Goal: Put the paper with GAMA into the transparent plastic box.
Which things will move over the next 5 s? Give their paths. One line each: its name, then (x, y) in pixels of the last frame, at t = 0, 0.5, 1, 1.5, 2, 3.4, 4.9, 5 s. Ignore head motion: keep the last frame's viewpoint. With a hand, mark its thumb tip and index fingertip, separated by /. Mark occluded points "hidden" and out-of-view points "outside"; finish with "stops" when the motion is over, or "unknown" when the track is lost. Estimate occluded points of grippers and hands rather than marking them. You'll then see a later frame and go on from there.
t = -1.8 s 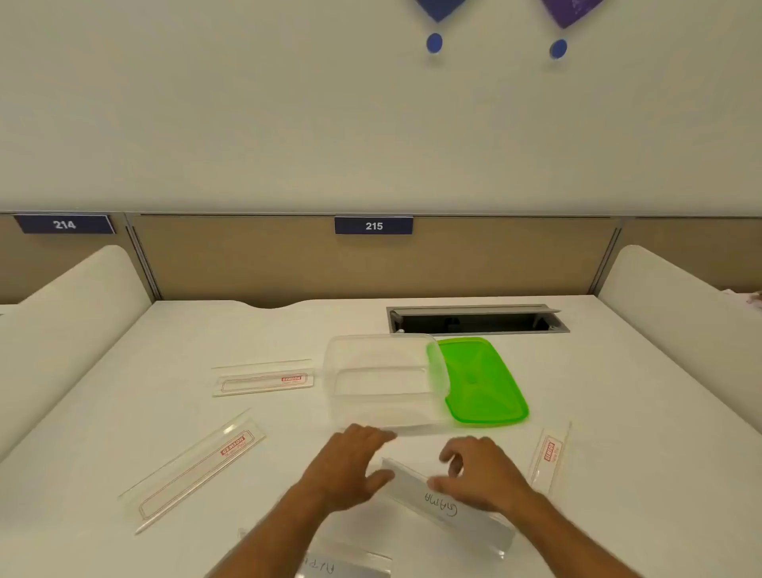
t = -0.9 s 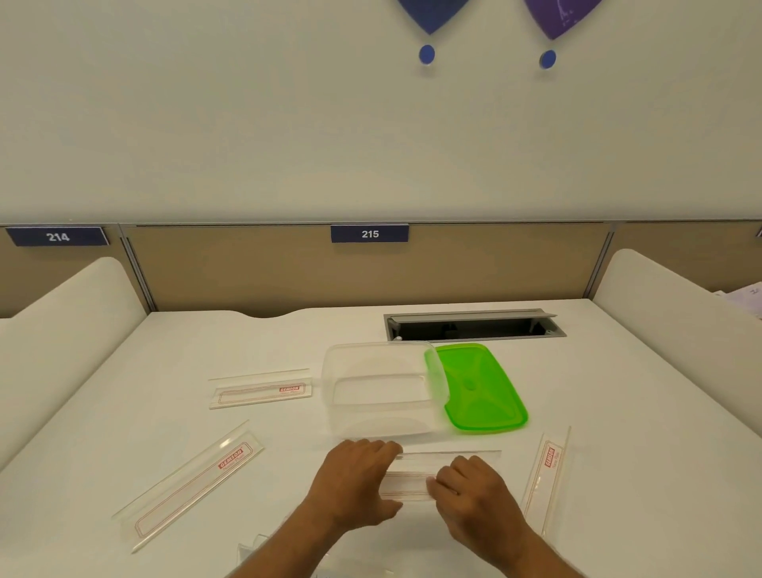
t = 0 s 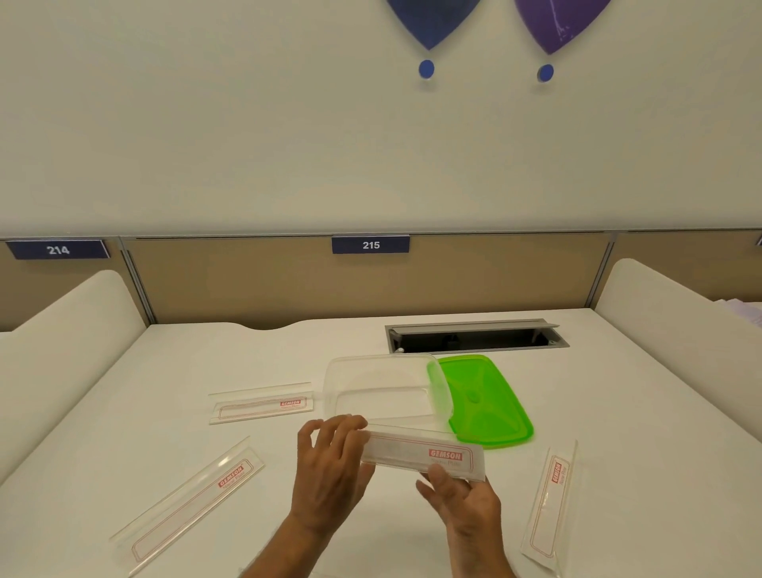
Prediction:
GAMA paper in clear holder: (414, 452) (423, 435) (446, 443) (417, 445) (398, 407) (384, 394) (380, 402) (380, 402)
left hand: (369, 465)/(364, 441) (432, 515)/(419, 436) (428, 462)/(429, 451) (397, 483)/(404, 435) (365, 439)/(373, 392) (344, 405)/(354, 385) (371, 393)/(340, 345) (365, 400)/(333, 351)
right hand: (424, 478)/(438, 453) (401, 466)/(424, 421) (407, 475)/(403, 449) (436, 461)/(425, 406) (434, 427)/(424, 383) (417, 395)/(409, 380) (387, 389)/(413, 342) (388, 396)/(413, 348)

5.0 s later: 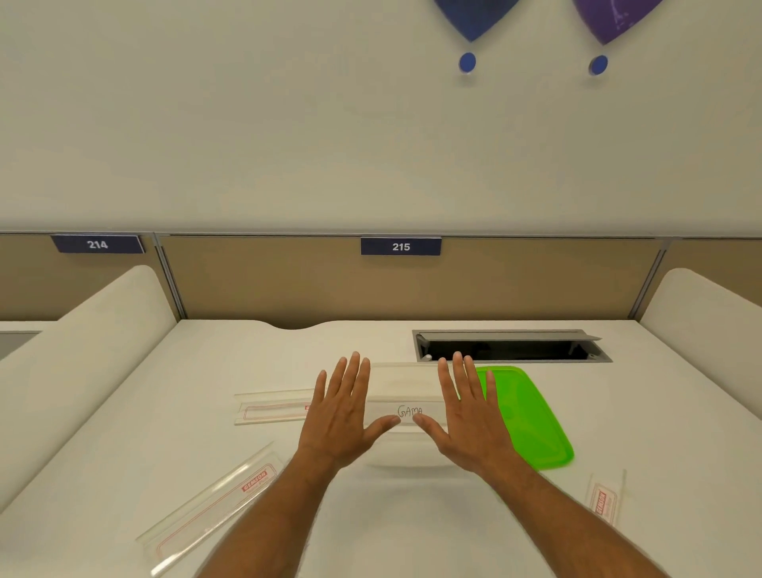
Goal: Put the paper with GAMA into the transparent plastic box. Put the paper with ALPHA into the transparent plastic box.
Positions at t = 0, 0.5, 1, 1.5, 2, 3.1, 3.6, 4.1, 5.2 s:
ALPHA paper in clear holder: hidden outside outside outside (360, 508) (386, 489) (410, 423) (413, 391) (411, 409)
left hand: (395, 414)/(362, 359) (361, 476)/(330, 409) outside/(333, 544) outside (354, 518)/(350, 522) (356, 482)/(332, 443) (375, 426)/(365, 399) (385, 389)/(378, 368) (379, 405)/(375, 390)
right hand: (419, 411)/(446, 360) (402, 476)/(427, 411) outside/(364, 550) outside (379, 540)/(420, 465) (432, 529)/(423, 482) (451, 444)/(439, 406) (448, 403)/(436, 373) (446, 412)/(436, 394)

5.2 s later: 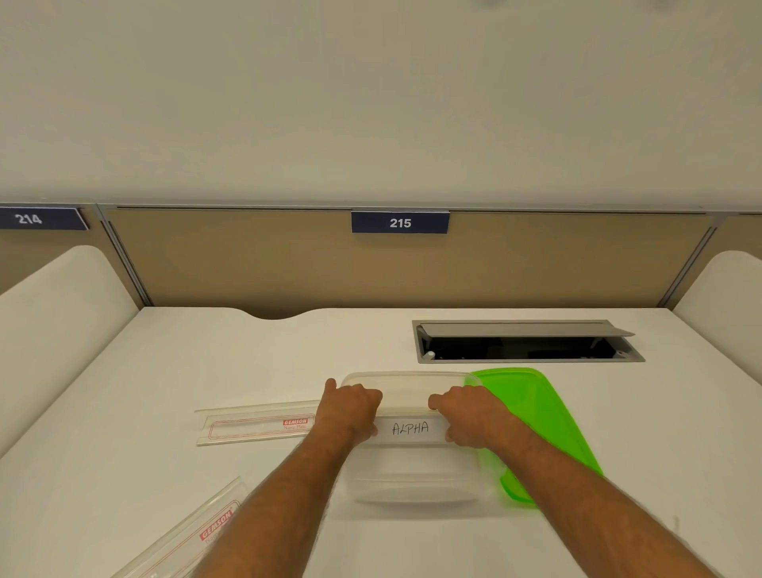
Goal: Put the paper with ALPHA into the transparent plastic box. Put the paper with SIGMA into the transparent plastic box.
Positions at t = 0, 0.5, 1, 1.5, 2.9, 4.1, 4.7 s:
left hand: (372, 421)/(367, 401) (383, 419)/(377, 391) (408, 419)/(374, 356) (421, 466)/(376, 385) outside (485, 551)/(509, 561) (476, 525)/(435, 562)
right hand: (452, 430)/(441, 406) (434, 424)/(430, 391) (420, 422)/(444, 360) (435, 469)/(467, 396) outside outside/(566, 559) outside

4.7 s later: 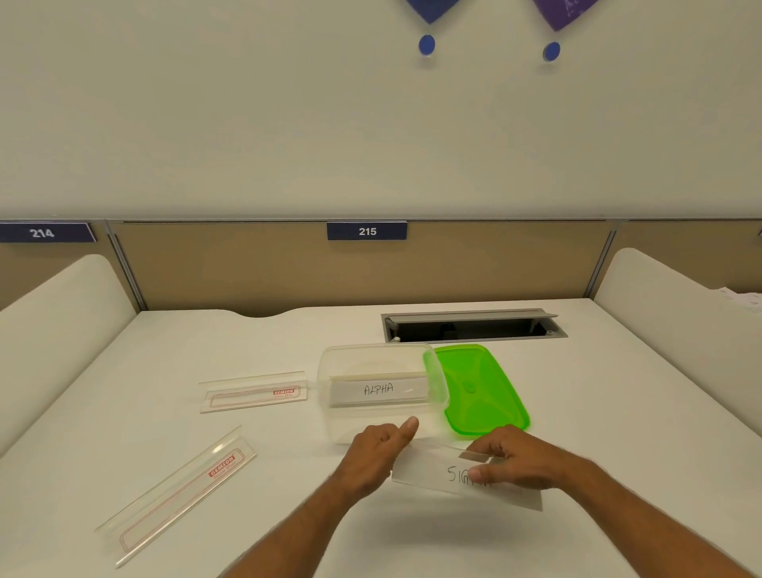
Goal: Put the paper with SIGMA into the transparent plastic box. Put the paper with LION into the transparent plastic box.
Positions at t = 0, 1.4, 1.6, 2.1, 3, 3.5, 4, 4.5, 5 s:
SIGMA paper in clear holder: (467, 476) (385, 390) (382, 403) (384, 419) stops
left hand: (418, 421)/(393, 459) (359, 396)/(352, 371) (352, 404)/(350, 383) (345, 410)/(348, 397) (348, 370)/(343, 368) (241, 385)/(241, 361) (231, 384)/(235, 377) (230, 372)/(240, 366) (236, 379)/(248, 373)
right hand: (466, 473)/(460, 468) (390, 389)/(386, 367) (390, 403)/(387, 381) (392, 412)/(386, 401) (360, 375)/(362, 367) (294, 368)/(292, 350) (293, 377)/(289, 372) (298, 364)/(283, 361) (280, 380)/(286, 353)

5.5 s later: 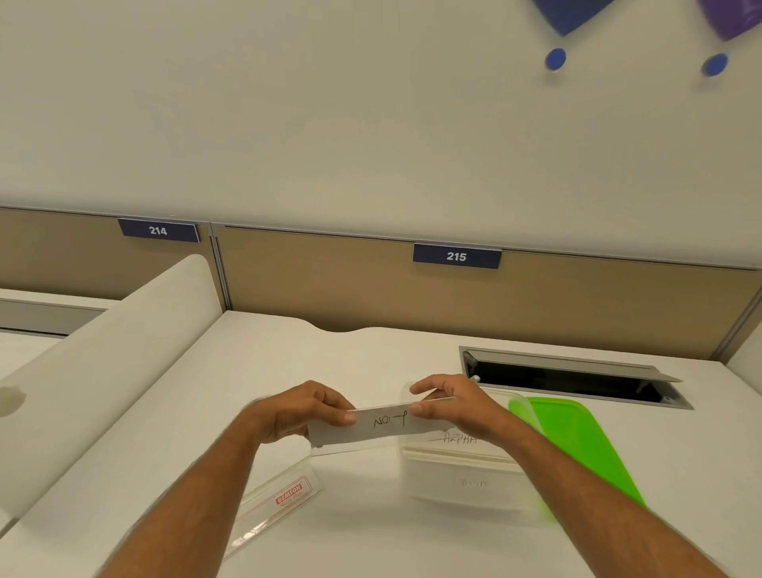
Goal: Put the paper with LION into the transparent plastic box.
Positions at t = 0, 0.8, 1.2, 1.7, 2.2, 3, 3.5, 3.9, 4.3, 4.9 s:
LION paper in clear holder: (383, 423) (419, 411) (452, 408) (460, 424) (473, 422) (472, 455) (465, 468) (466, 471) (462, 478) (462, 478)
left hand: (355, 420)/(357, 423) (427, 401)/(400, 377) (466, 440)/(446, 397) (437, 451)/(447, 397) (452, 441)/(460, 392) (449, 448)/(466, 427) (444, 462)/(461, 445) (439, 467)/(455, 447) (457, 437)/(450, 405) (447, 447)/(406, 379)
right hand: (410, 410)/(410, 396) (438, 457)/(428, 434) (435, 469)/(442, 404) (492, 428)/(497, 369) (504, 435)/(498, 399) (513, 458)/(503, 439) (509, 472)/(496, 452) (509, 471)/(494, 453) (482, 427)/(479, 404) (462, 439)/(491, 382)

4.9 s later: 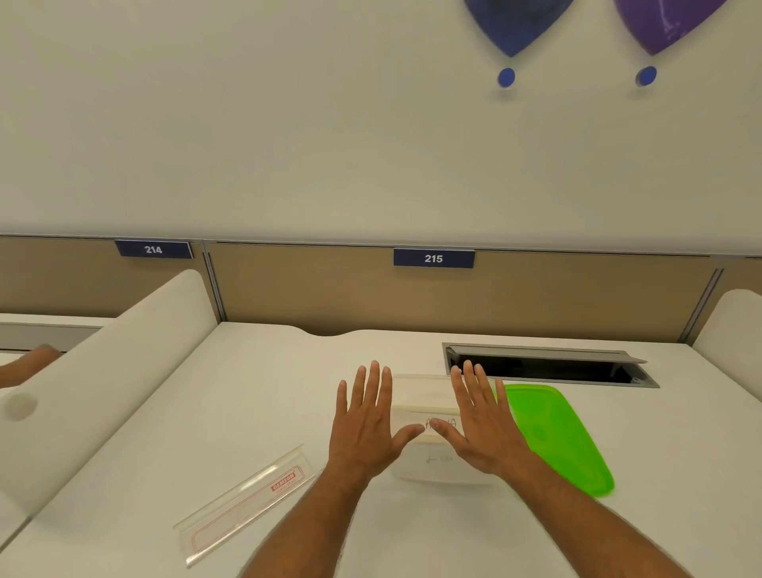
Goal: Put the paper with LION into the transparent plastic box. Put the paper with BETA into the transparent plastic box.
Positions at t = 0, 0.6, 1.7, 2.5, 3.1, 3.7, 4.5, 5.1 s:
BETA paper in clear holder: (244, 503) (244, 503) (269, 501) (308, 517) (340, 441) (368, 427) (406, 425) (443, 389)
left hand: (420, 424)/(384, 367) (339, 448)/(300, 392) (221, 500)/(230, 495) (273, 489)/(274, 492) (294, 418)/(313, 436) (381, 451)/(365, 427) (394, 464)/(390, 408) (393, 411)/(384, 369)
right hand: (434, 417)/(460, 366) (353, 447)/(370, 386) (300, 469)/(291, 460) (315, 517)/(319, 485) (345, 446)/(332, 471) (348, 487)/(345, 450) (431, 437)/(425, 395) (482, 400)/(483, 372)

